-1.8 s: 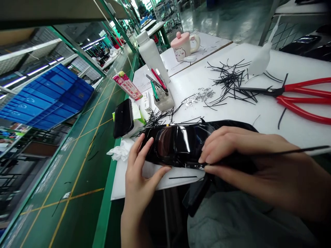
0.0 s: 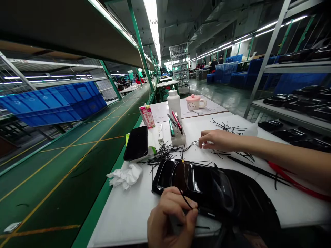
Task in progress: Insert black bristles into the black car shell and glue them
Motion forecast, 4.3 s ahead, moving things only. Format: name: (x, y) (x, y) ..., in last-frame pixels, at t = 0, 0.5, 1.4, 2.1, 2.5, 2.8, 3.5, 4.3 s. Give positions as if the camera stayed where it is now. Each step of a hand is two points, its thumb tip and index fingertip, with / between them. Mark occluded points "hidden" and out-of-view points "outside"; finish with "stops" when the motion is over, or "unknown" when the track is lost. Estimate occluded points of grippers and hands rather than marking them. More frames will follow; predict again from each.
glossy black car shell: (212, 193) (212, 193) (212, 193) (212, 193) (212, 193) (212, 193) (212, 193) (203, 188)
thin black bristle strip: (186, 200) (190, 196) (237, 213) (238, 214) (240, 216) (208, 203) (200, 199) hidden
left hand: (188, 206)/(184, 224) (188, 200)/(187, 217) (223, 209)/(220, 237) (224, 213)/(220, 246) (236, 216)/outside (202, 201)/(199, 219) (195, 203)/(199, 206) (193, 203)/(192, 203)
right hand: (204, 147)/(202, 149) (197, 146)/(201, 148) (233, 213)/(242, 219) (238, 233)/(241, 214) (239, 225)/(252, 223) (244, 223)/(251, 217) (250, 220)/(251, 219) (223, 213)/(219, 222)

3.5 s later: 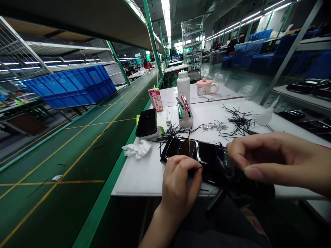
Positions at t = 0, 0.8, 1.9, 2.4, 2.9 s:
glossy black car shell: (213, 164) (203, 159) (199, 159) (206, 160) (210, 160)
thin black bristle strip: (201, 167) hidden hidden hidden (215, 177)
left hand: (196, 170)/(200, 170) (195, 170)/(193, 168) (199, 170)/(197, 165) (200, 175)/(198, 163) (211, 178)/(210, 156)
right hand: (243, 175)/(245, 179) (220, 177)/(215, 184) unknown

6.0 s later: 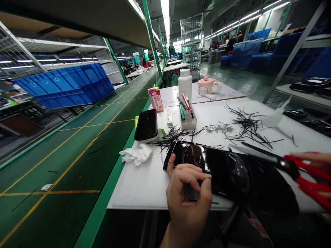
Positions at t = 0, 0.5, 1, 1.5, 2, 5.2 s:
glossy black car shell: (225, 172) (225, 172) (225, 172) (225, 172) (211, 164) (230, 173)
black tweezers: (261, 150) (261, 150) (261, 150) (261, 150) (261, 150) (294, 134)
white glue bottle with nozzle: (273, 118) (273, 118) (293, 110) (275, 153) (250, 215) hidden
left hand: (199, 178)/(196, 194) (196, 174)/(195, 189) (193, 174)/(193, 190) (193, 178)/(191, 194) (192, 180)/(191, 196) (202, 179)/(201, 196)

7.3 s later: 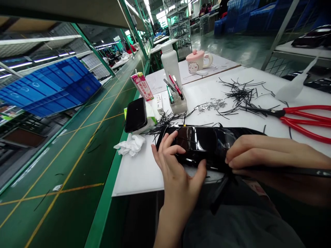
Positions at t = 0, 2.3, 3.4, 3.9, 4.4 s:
glossy black car shell: (212, 146) (205, 147) (207, 148) (211, 150) (211, 153)
black tweezers: (279, 172) (226, 164) hidden (242, 116) (227, 128)
thin metal needle tool: hidden (163, 105) hidden hidden (157, 87)
left hand: (197, 160)/(186, 156) (195, 160)/(184, 156) (194, 161)/(183, 158) (187, 161)/(183, 159) (188, 164)/(182, 161)
right hand: (245, 174)/(233, 177) (237, 165)/(234, 167) unknown

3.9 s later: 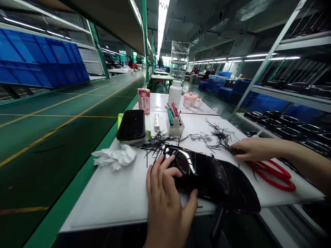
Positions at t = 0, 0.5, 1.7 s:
black tweezers: (237, 151) (229, 157) (229, 157)
thin metal needle tool: hidden (177, 109) (227, 184)
right hand: (228, 154)/(241, 149) (173, 110)/(179, 114) (240, 171)/(250, 184)

